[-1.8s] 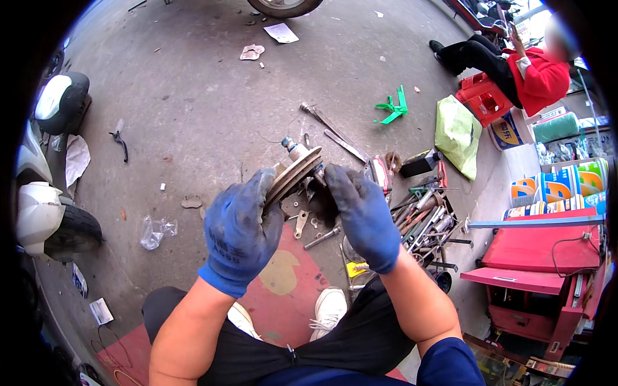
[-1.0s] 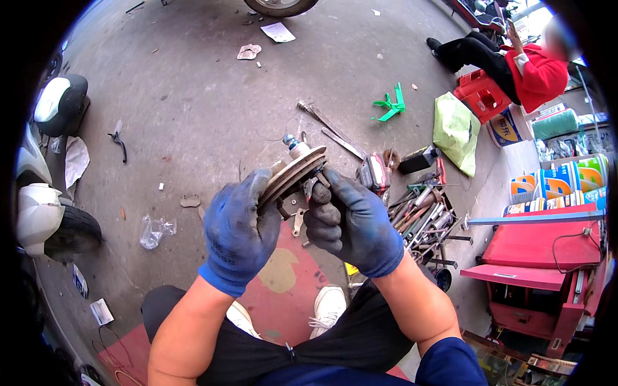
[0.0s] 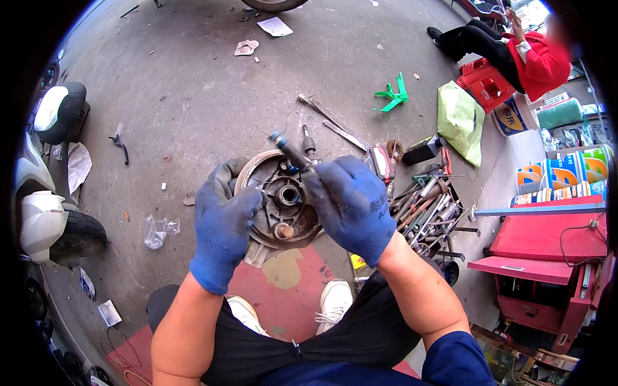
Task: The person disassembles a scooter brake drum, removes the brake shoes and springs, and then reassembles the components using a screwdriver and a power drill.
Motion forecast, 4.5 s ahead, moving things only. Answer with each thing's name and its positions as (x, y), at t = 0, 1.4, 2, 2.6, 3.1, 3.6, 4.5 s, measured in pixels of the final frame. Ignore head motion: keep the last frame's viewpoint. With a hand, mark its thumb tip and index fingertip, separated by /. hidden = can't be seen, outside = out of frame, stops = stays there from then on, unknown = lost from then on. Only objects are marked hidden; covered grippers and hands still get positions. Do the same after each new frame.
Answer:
round metal brake backing plate: (280, 198) (265, 186) (277, 171) (277, 169) (279, 169) (278, 167) (270, 214)
steel brake cam shaft: (293, 154) (309, 159) (305, 174) (304, 169) (304, 165) (305, 159) hidden
left hand: (253, 189)/(255, 166) (237, 187)/(233, 161) (256, 191)/(249, 161) (252, 197)/(248, 167) (255, 197)/(249, 165) (258, 194)/(251, 163) (326, 177)/(324, 173)
right hand: (315, 181)/(319, 176) (334, 188)/(339, 189) (329, 195)/(341, 195) (313, 186)/(323, 172) (315, 182)/(323, 168) (311, 171)/(305, 186) (340, 93)/(320, 109)

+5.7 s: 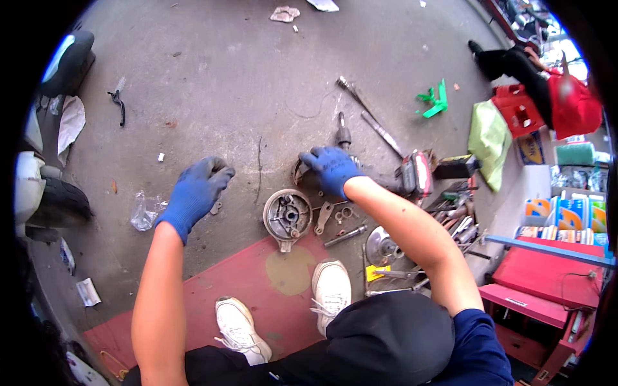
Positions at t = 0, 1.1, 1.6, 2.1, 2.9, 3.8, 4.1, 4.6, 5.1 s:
pair of curved brake shoes with springs: (305, 172) (304, 263) (296, 263) (287, 277) (320, 216) (287, 207) (287, 206) (289, 208) (288, 211)
left hand: (233, 170)/(228, 174) (297, 269)/(283, 252) (290, 263)/(272, 245) (273, 252)/(285, 246) (299, 207)/(311, 202) (280, 206)/(273, 195) (278, 204)/(270, 196) stops
right hand: (318, 172)/(307, 153) (313, 257)/(306, 252) (306, 253)/(299, 250) (291, 292)/(283, 274) (327, 189)/(298, 177) (289, 204)/(290, 190) (286, 206)/(293, 194) (290, 203)/(307, 189) (287, 203)/(294, 191)

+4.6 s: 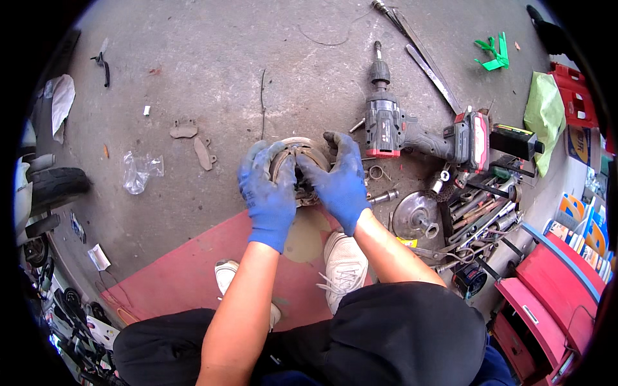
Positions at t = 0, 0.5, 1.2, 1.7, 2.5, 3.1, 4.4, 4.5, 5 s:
round metal brake backing plate: (300, 179) (300, 179) (300, 179) (300, 179) (300, 179) (300, 179) (298, 160) stops
pair of curved brake shoes with springs: (299, 168) (298, 170) (299, 169) (300, 171) (308, 164) (310, 158) (303, 148) (302, 148) (299, 153)
long steel socket bar: (383, 197) (383, 197) (383, 197) (383, 197) (383, 197) (362, 210) (365, 187) (349, 164) (353, 171)
left hand: (283, 160)/(273, 146) (285, 158)/(279, 147) (287, 153)/(283, 144) (290, 155)/(285, 143) (288, 150)/(287, 141) (288, 143)/(284, 133) (283, 138)/(276, 125) (285, 141)/(271, 124) (278, 155)/(259, 123)
right hand: (304, 158)/(328, 139) (299, 158)/(312, 140) (302, 150)/(304, 139) (298, 154)/(302, 142) (311, 193)/(332, 147) (379, 211)/(374, 199) (349, 206)/(355, 197) (347, 187)/(354, 178) (352, 191)/(360, 189)

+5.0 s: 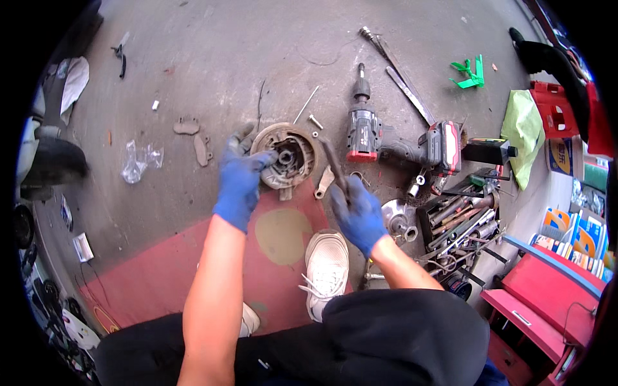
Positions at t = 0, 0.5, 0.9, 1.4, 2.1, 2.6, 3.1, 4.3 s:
round metal brake backing plate: (284, 157) (330, 205) (304, 184) (278, 173) stops
steel brake cam shaft: hidden hidden (284, 183) (259, 165) stops
pair of curved brake shoes with springs: (287, 154) (313, 213) hidden hidden hidden hidden hidden hidden
long steel socket bar: (334, 169) (341, 197) (347, 219) stops
long thin screwdriver with dark handle: (305, 106) (305, 106) (283, 124) (250, 116) stops
left hand: (269, 154)/(254, 126) (287, 201)/(309, 137) (257, 162)/(248, 152) (229, 155)/(224, 150) (252, 182)/(252, 184) (263, 202)/(259, 211) (251, 205)/(247, 205) (247, 187)/(247, 185)
right hand: (333, 191)/(341, 191) (321, 216)/(306, 199) (327, 169)/(329, 166) (325, 172)/(336, 159) (345, 195)/(350, 190) (350, 205)/(353, 194) (324, 181)/(323, 173) (262, 164)/(265, 155)

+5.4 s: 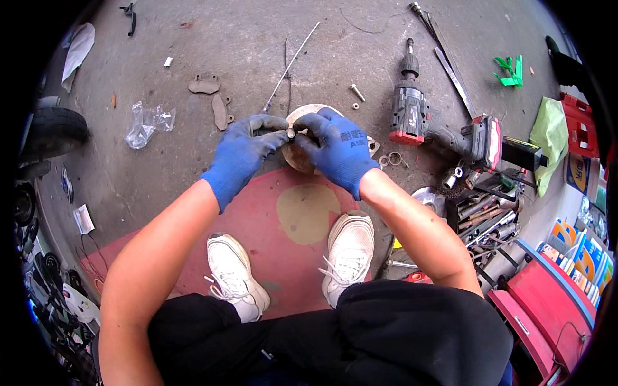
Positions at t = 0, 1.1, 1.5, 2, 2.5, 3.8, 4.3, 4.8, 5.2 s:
coiled wire return spring: (395, 158) (395, 158) (395, 158) (395, 158) (395, 158) (395, 158) (378, 161) (276, 154) (274, 163)
flat metal washer with pointer tab: (383, 161) hidden hidden hidden hidden (311, 175) (283, 177) (242, 178) (262, 133)
left hand: (284, 133)/(287, 124) (282, 151)/(294, 131) (288, 142)/(296, 128) (294, 136)/(293, 130) (283, 142)/(284, 128) (309, 182)/(308, 173) (278, 177)/(281, 178) (237, 178)/(246, 174) (267, 140)/(262, 134)
right hand: (300, 137)/(301, 125) (298, 144)/(294, 126) (304, 139)/(296, 123) (305, 126)/(303, 121) (292, 127)/(300, 119) (330, 166)/(327, 176) (383, 167)/(385, 161) (283, 144)/(276, 151) (283, 160)/(273, 171)

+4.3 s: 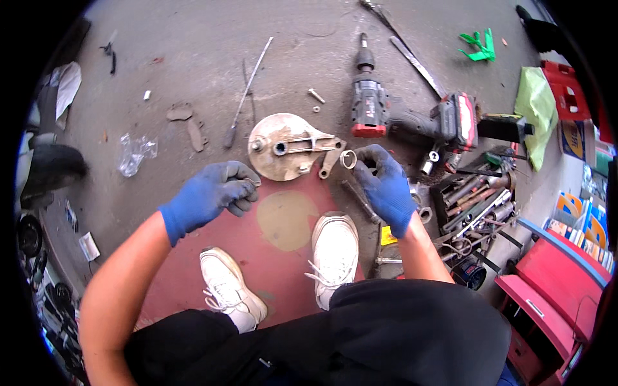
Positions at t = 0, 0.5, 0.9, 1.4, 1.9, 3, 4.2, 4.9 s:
coiled wire return spring: (349, 159) (249, 166) (250, 175) (265, 193) (276, 193) (278, 151) (257, 145) (256, 148)
flat metal washer with pointer tab: (253, 185) (219, 191) (231, 149) (254, 147) (254, 148) (248, 145) hidden hidden
left hand: (250, 186)/(256, 187) (215, 191)/(225, 188) (239, 154)/(236, 149) (260, 155)/(254, 135) (255, 157)/(260, 134) (248, 146)/(248, 139) (249, 148)/(246, 153) (251, 133)/(254, 132)
right hand: (354, 163)/(356, 158) (255, 156)/(250, 163) (258, 170)/(250, 182) (273, 191)/(264, 203) (284, 190)/(275, 200) (285, 157)/(278, 160) (263, 143)/(245, 141) (264, 152)/(265, 135)

